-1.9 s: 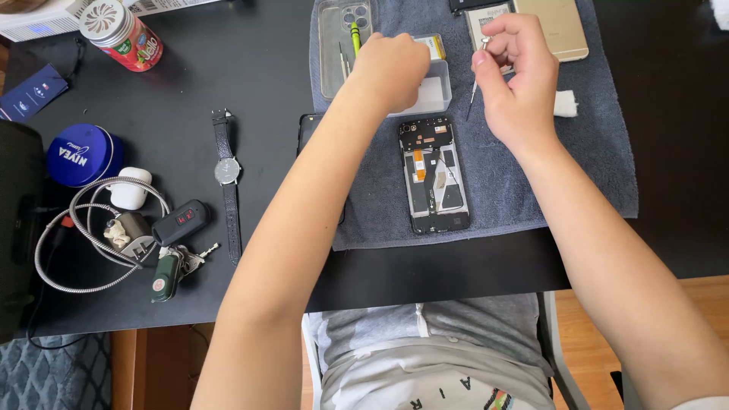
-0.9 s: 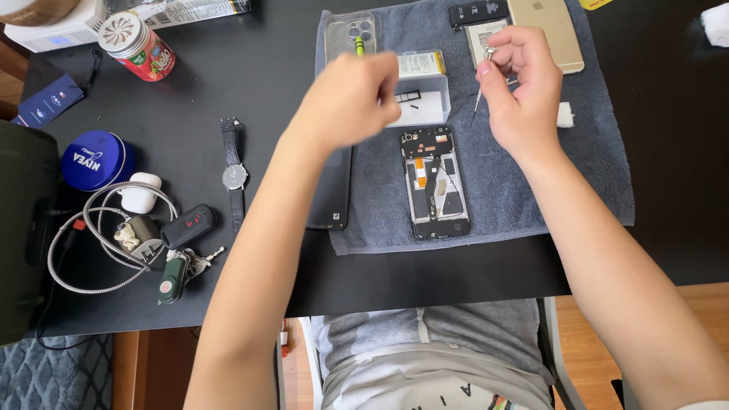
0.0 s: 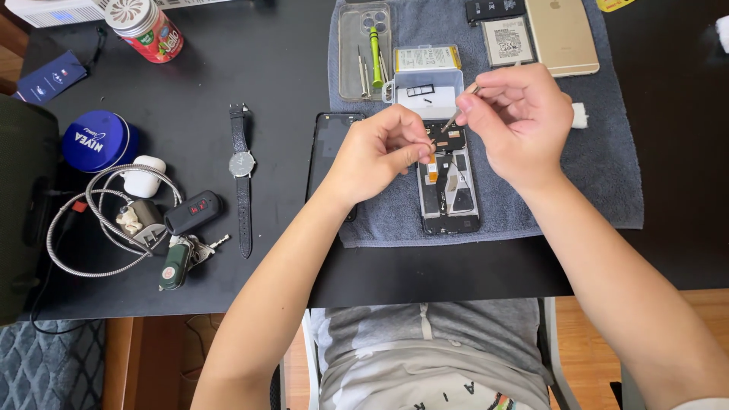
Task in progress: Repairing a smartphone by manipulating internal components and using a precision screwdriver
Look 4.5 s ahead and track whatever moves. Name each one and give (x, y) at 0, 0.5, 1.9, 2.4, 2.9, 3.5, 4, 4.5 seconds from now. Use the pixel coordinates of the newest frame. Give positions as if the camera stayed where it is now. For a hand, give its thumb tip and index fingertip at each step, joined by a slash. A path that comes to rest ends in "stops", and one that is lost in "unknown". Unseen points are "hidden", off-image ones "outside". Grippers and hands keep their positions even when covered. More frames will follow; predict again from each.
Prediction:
silver precision screwdriver: (461, 107) (460, 110) (467, 111) (456, 124) (448, 133) (450, 151) (431, 204) (427, 206)
left hand: (428, 149)/(420, 142) (429, 147)/(419, 140) (426, 154)/(421, 146) (423, 158)/(433, 128) (427, 165)/(436, 122) (434, 179)/(440, 150) (421, 223)/(432, 198) (421, 222)/(429, 201)
right hand: (463, 95)/(482, 85) (465, 94)/(487, 83) (473, 93)/(499, 85) (460, 108)/(479, 102) (448, 120)/(459, 119) (458, 127)/(476, 113) (436, 191)/(437, 190) (432, 196)/(432, 196)

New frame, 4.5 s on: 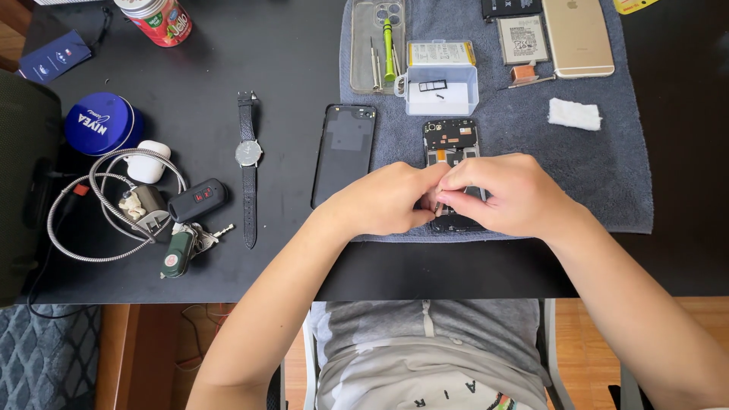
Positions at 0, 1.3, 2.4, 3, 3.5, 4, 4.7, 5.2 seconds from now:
left hand: (430, 218)/(439, 198) (416, 184)/(428, 182) stops

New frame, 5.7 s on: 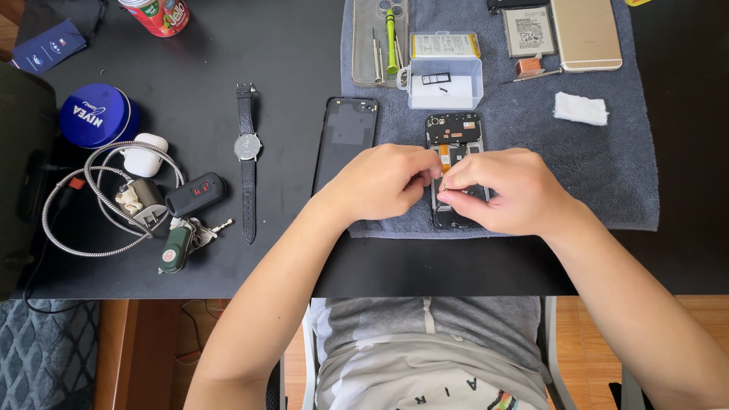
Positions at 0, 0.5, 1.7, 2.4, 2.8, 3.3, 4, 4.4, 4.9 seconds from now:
silver precision screwdriver: (441, 191) (441, 192) (476, 143) (538, 98) (537, 99) (540, 99) (551, 92) (554, 89) (563, 92)
left hand: (419, 180)/(428, 182) (418, 181)/(428, 183) (404, 82)/(411, 81) (415, 77)/(438, 91) (418, 75)/(431, 91) (421, 71)/(423, 86) (435, 86)/(437, 77) (441, 76)/(434, 70) (454, 158)/(457, 156)
right hand: (445, 189)/(452, 190) (443, 191)/(451, 190) (489, 123)/(509, 113) (551, 81)/(587, 73) (553, 81)/(590, 73) (555, 80)/(593, 72) (568, 70)/(609, 63) (572, 69)/(613, 61) (586, 69)/(629, 62)

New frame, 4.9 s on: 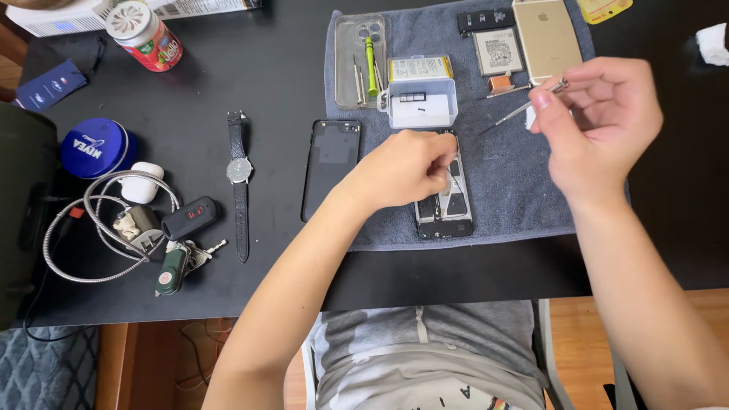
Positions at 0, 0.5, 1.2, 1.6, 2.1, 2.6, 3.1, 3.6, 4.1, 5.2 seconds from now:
silver precision screwdriver: (522, 108) (534, 110) (525, 118) (517, 126) (504, 138) (511, 136) (505, 139) (505, 142) (483, 191) (486, 205)
left hand: (432, 172)/(435, 170) (458, 180)/(466, 173) (458, 170)/(467, 173) (459, 168)/(465, 151) (464, 170)/(467, 143) (465, 165)/(465, 140) (468, 167)/(469, 139) (470, 170)/(475, 147) (463, 215)/(479, 193) (464, 211)/(492, 197)
right hand: (540, 87)/(576, 80) (553, 86)/(590, 76) (538, 97)/(575, 86) (529, 109)/(567, 95) (513, 120)/(540, 110) (526, 115)/(557, 107) (520, 118)/(550, 110) (514, 122)/(548, 119) (485, 183)/(498, 174) (491, 198)/(502, 191)

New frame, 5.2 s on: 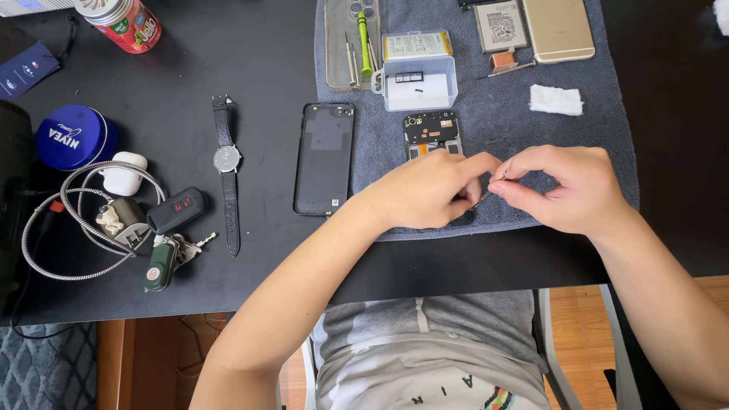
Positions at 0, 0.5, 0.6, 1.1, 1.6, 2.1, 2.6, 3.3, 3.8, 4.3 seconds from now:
left hand: (465, 199)/(494, 183) (457, 196)/(495, 176) (457, 195)/(494, 177) (449, 172)/(468, 164) (452, 167)/(461, 166) stops
right hand: (493, 184)/(505, 177) (493, 181)/(505, 175) (492, 183)/(504, 176) (489, 186)/(499, 183) (482, 187)/(498, 185) (479, 189)/(497, 180) (485, 183)/(495, 182) (486, 183)/(495, 177) (482, 185)/(501, 176) (482, 189)/(500, 177)

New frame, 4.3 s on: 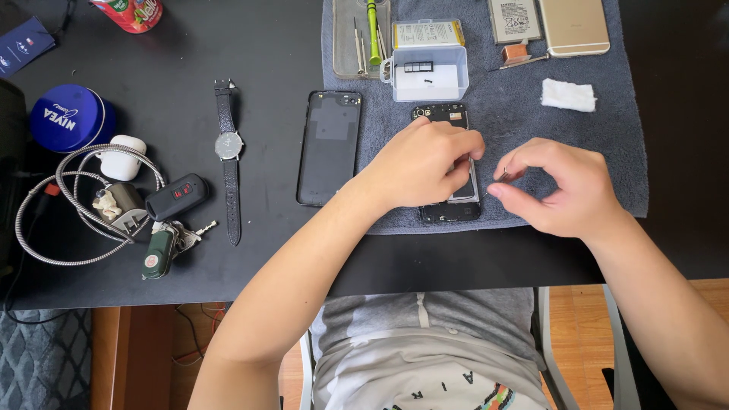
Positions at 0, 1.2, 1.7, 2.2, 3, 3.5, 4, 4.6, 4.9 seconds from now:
silver precision screwdriver: (498, 184) (497, 186) (498, 181) (507, 174) (512, 186) (508, 193) (509, 193) (509, 191) (510, 186)
left hand: (459, 163)/(468, 164) (459, 163)/(468, 164) (458, 162)/(467, 164) (455, 163)/(467, 164) (376, 49)/(394, 61) (397, 53)/(405, 58) (394, 60)/(405, 67) (401, 61)/(411, 64) (421, 58)/(415, 49)
right hand: (491, 185)/(510, 174) (493, 184)/(510, 178) (493, 183)/(512, 180) (507, 167)/(534, 158) (509, 160)/(528, 158) (505, 164)/(519, 160) (506, 164)/(518, 160) (507, 162)/(520, 161) (511, 160)/(523, 156)

